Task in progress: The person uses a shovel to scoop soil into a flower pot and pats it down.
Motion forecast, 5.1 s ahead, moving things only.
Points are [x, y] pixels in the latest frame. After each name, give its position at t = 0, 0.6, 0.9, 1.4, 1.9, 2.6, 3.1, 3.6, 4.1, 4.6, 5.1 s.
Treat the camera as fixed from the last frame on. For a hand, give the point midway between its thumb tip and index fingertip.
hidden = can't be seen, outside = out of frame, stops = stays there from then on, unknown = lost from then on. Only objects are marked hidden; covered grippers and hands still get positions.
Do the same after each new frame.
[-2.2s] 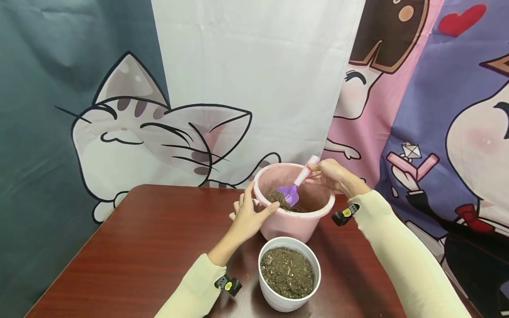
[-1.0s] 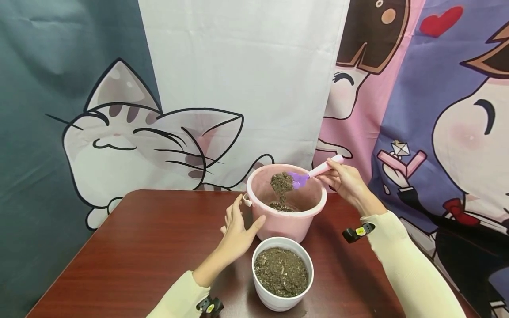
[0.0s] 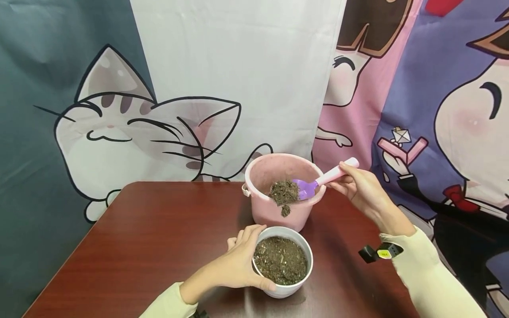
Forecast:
purple shovel with pink handle: [315, 184] [312, 228] [312, 230] [322, 219] [327, 213] [328, 209] [321, 166] [295, 166] [287, 172] [286, 177] [288, 180]
left hand: [271, 256] [271, 255] [271, 255] [271, 254] [271, 254] [266, 249] [255, 192] [255, 184] stops
right hand: [336, 168] [333, 207] [332, 212] [339, 201] [346, 194] [347, 189] [344, 151] [301, 151] [286, 160] [284, 165] [287, 167]

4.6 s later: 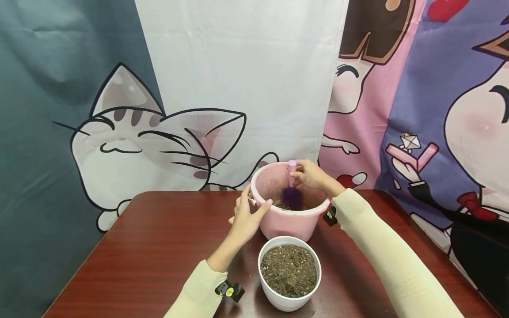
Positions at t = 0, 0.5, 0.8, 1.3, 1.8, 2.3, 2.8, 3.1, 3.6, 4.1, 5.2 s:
purple shovel with pink handle: [292, 185] [293, 188] [294, 188] [294, 188] [295, 192] [295, 194] [293, 198] [292, 201] [290, 201] [285, 200] [289, 186]
right hand: [289, 172] [292, 174] [293, 174] [294, 175] [292, 178] [293, 179] [290, 183] [291, 189] [286, 193] [283, 193] [297, 172]

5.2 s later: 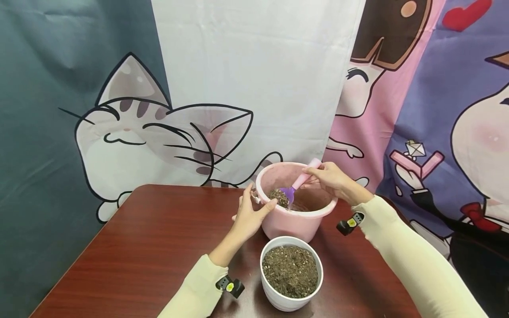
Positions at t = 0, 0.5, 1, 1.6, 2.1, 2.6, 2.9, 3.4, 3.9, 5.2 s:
purple shovel with pink handle: [294, 187] [303, 181] [315, 179] [322, 182] [333, 195] [321, 249] [319, 243] [335, 243] [346, 239] [314, 276]
left hand: [263, 191] [263, 191] [266, 194] [278, 241] [279, 266] stops
right hand: [303, 173] [317, 169] [332, 168] [341, 173] [355, 184] [344, 233] [340, 233] [358, 230] [371, 229] [334, 286]

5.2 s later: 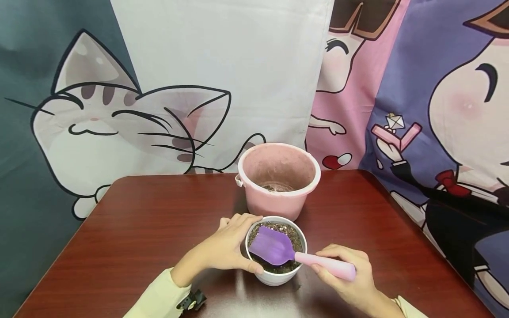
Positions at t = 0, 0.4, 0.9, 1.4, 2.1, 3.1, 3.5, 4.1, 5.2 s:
purple shovel with pink handle: [296, 256] [299, 258] [311, 261] [315, 262] [311, 262] [317, 262] [309, 268] [311, 261] [316, 263]
white flower pot: [276, 251] [280, 252] [287, 253] [290, 254] [288, 254] [287, 254] [286, 255] [289, 254] [293, 251]
left hand: [264, 246] [270, 250] [278, 254] [285, 250] [284, 248] [284, 246] [279, 250] [283, 251] [286, 246]
right hand: [315, 264] [318, 268] [330, 270] [334, 272] [329, 273] [335, 273] [326, 278] [328, 271] [334, 273]

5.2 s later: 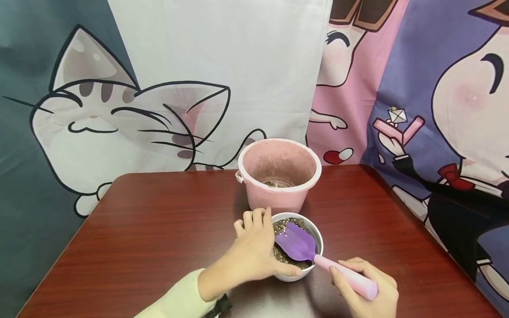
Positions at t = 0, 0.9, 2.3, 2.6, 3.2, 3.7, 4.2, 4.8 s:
purple shovel with pink handle: [317, 259] [310, 255] [330, 249] [333, 233] [330, 167] [286, 156] [279, 172] [281, 175]
left hand: [287, 242] [288, 243] [277, 240] [278, 240] [277, 239] [277, 244] stops
right hand: [334, 269] [326, 266] [352, 247] [349, 222] [344, 144] [292, 141] [283, 164] [290, 160]

